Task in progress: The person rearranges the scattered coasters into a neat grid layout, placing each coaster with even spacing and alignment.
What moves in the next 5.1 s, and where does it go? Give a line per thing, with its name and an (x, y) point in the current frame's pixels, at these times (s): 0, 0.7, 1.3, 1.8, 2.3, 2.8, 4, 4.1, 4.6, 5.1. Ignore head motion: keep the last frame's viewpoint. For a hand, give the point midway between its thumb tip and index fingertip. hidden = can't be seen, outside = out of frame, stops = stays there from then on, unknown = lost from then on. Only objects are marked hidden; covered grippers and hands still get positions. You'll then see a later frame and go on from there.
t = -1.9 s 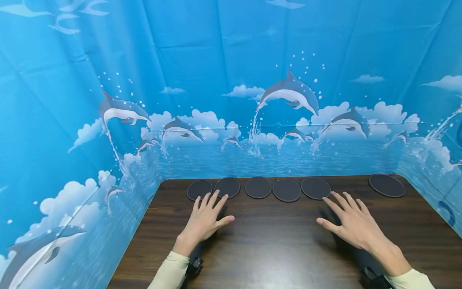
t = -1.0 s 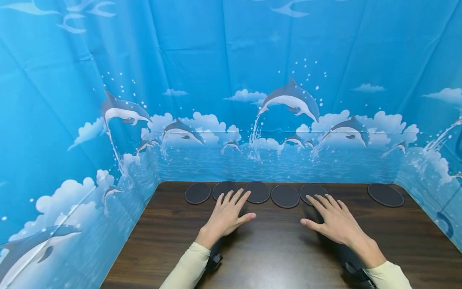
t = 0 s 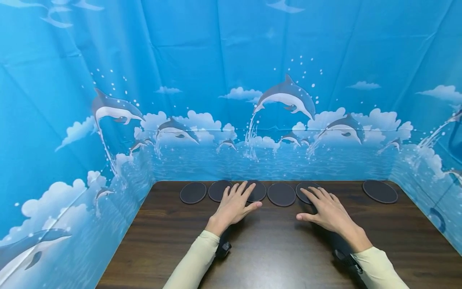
left hand: (252, 192) (258, 192) (267, 191) (267, 189) (266, 193) (269, 192) (268, 195) (268, 195) (268, 197) (265, 199)
right hand: (293, 202) (294, 201) (289, 199) (287, 197) (289, 198) (288, 196) (286, 197) (285, 197) (285, 198) (282, 201)

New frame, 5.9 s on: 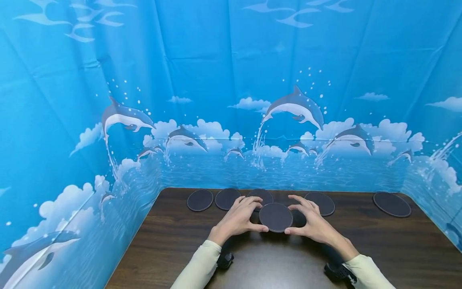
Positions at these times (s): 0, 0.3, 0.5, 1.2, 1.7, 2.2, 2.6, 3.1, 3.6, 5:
round black coaster: (276, 218) (274, 221) (273, 224) (267, 235) (265, 241) (264, 243) (265, 244) (265, 246) (263, 249) (262, 250)
left hand: (260, 218) (258, 222) (256, 224) (250, 236) (248, 242) (247, 244) (248, 245) (248, 247) (245, 251) (244, 250)
right hand: (279, 220) (277, 223) (277, 225) (272, 238) (270, 243) (269, 246) (270, 247) stops

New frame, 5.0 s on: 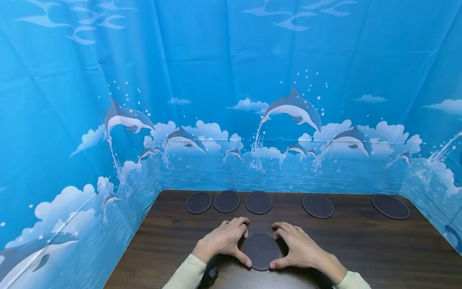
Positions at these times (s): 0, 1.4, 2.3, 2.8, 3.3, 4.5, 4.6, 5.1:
round black coaster: (258, 202) (258, 202) (258, 202) (258, 202) (259, 202) (263, 202) (264, 202) (274, 204)
left hand: (242, 251) (247, 202) (247, 202) (247, 203) (247, 202) (252, 202) (253, 202) (262, 204)
right hand: (266, 251) (268, 207) (269, 204) (267, 202) (264, 201) (267, 202) (268, 203) (278, 204)

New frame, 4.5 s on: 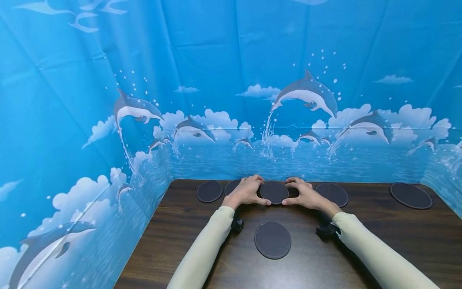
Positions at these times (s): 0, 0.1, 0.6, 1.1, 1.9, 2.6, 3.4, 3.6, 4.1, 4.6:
round black coaster: (274, 193) (275, 193) (285, 195) (291, 200) (297, 205) (307, 217) (312, 229) (312, 230) (309, 236) (310, 237)
left hand: (262, 193) (264, 192) (273, 194) (278, 200) (281, 204) (288, 215) (292, 226) (292, 227) (290, 233) (290, 235)
right hand: (278, 193) (280, 193) (290, 195) (296, 198) (302, 205) (312, 216) (317, 228) (317, 231) (315, 237) (315, 238)

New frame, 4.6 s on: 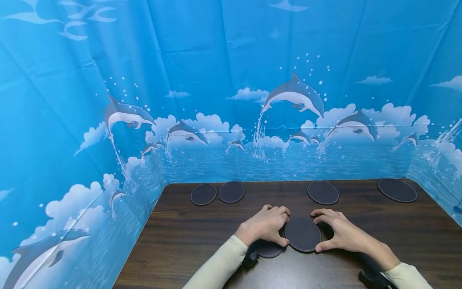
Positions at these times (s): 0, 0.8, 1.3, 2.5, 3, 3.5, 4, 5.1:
left hand: (284, 233) (284, 236) (284, 237) (269, 225) (240, 218) (219, 216) (217, 206) (224, 195)
right hand: (307, 235) (309, 240) (309, 240) (303, 228) (286, 223) (272, 217) (256, 205) (249, 198)

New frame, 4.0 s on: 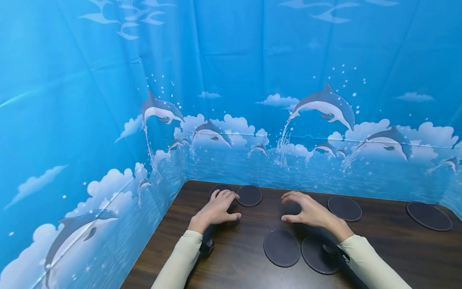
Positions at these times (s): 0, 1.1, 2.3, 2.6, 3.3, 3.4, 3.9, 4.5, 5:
round black coaster: (249, 196) (249, 196) (249, 196) (249, 196) (251, 196) (251, 196) (250, 197) (252, 194) (259, 195)
left hand: (235, 207) (242, 197) (237, 196) (237, 196) (238, 197) (238, 198) (238, 198) (239, 197) (246, 197)
right hand: (276, 210) (267, 203) (258, 195) (256, 196) (254, 196) (254, 196) (253, 197) (255, 197) (263, 196)

